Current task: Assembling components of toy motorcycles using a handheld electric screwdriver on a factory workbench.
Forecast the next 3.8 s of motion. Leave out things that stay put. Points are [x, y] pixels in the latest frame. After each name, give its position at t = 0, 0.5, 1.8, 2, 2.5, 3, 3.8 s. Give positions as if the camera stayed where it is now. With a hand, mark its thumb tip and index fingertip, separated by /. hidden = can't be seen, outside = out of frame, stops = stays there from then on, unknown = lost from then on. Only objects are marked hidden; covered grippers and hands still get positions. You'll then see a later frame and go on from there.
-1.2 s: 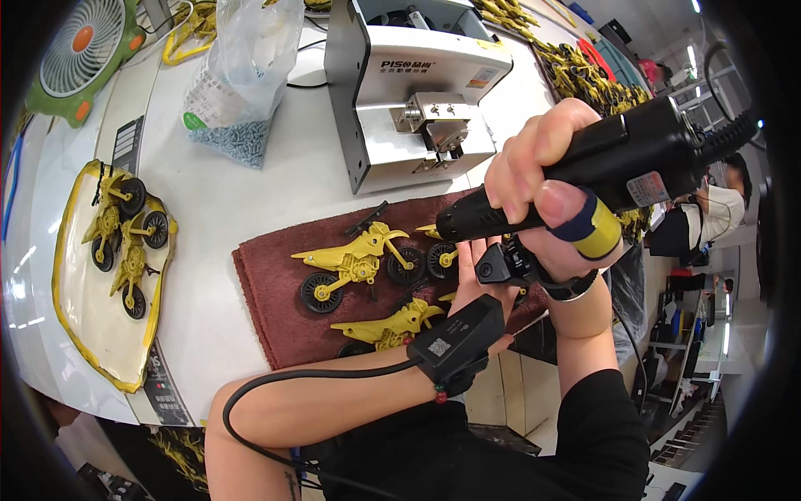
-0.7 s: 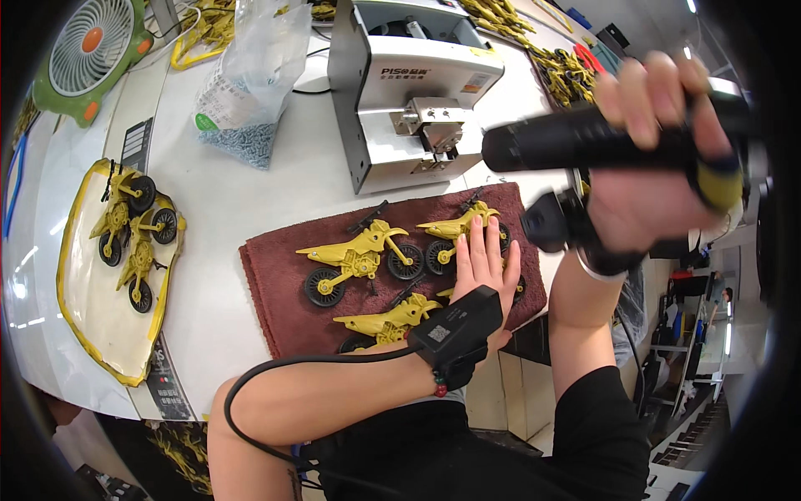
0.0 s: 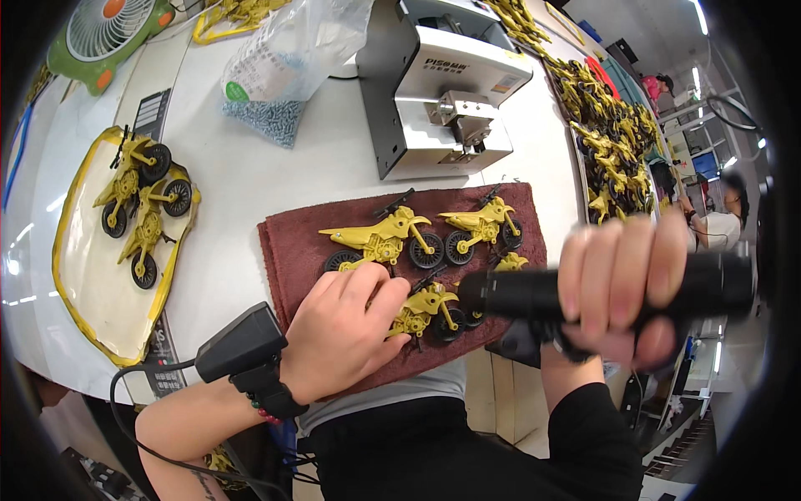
black electric screwdriver: [607, 289] [543, 354] [606, 157] [586, 293] [557, 317] [567, 308] [605, 104]
right hand: [640, 350]/[662, 279] [545, 429]/[578, 383] [666, 147]/[651, 108] [630, 354]/[654, 286] [561, 393]/[590, 334] [566, 394]/[575, 342] [651, 81]/[633, 47]

